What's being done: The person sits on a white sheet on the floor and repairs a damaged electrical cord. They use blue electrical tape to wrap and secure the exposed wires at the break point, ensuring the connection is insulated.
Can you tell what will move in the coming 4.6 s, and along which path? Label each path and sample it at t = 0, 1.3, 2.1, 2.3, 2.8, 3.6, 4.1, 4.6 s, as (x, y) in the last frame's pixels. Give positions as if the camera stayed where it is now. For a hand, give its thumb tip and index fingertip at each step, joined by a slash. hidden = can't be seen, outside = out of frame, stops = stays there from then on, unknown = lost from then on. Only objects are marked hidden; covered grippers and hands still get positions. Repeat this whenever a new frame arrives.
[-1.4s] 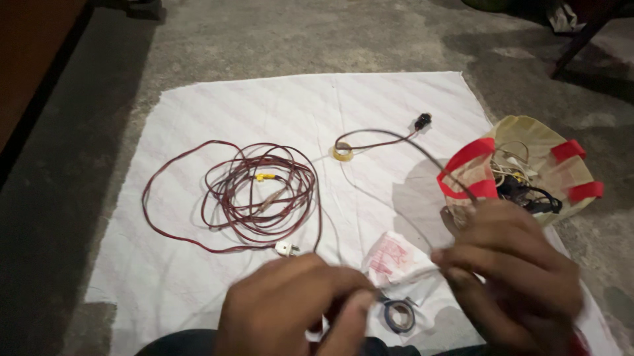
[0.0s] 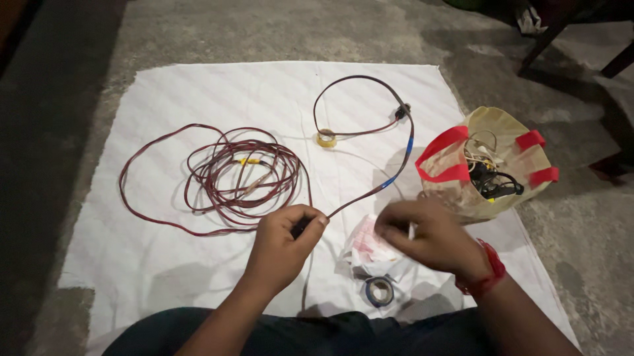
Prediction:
dark red electrical cord: (285, 188) (281, 186) (273, 177) (268, 182) (269, 167) (289, 190) (294, 204) (302, 200)
blue electrical tape roll: (378, 291) (378, 291) (378, 291) (368, 279) (351, 201) (350, 216) (353, 260) (360, 274)
white plastic bag with pink print: (371, 247) (415, 224) (430, 231) stops
left hand: (324, 219)/(324, 226) (328, 228)/(328, 233) (320, 188)/(324, 190) (321, 182)/(323, 183) (308, 171)/(307, 162) (343, 236)/(338, 205) (336, 257)/(335, 245) (343, 260)/(340, 252)
right hand: (381, 235)/(378, 230) (437, 225)/(443, 209) (380, 284)/(375, 271) (370, 263)/(373, 257) (352, 195)/(341, 184) (348, 211)/(349, 200) (348, 249)/(342, 240) (352, 251)/(347, 241)

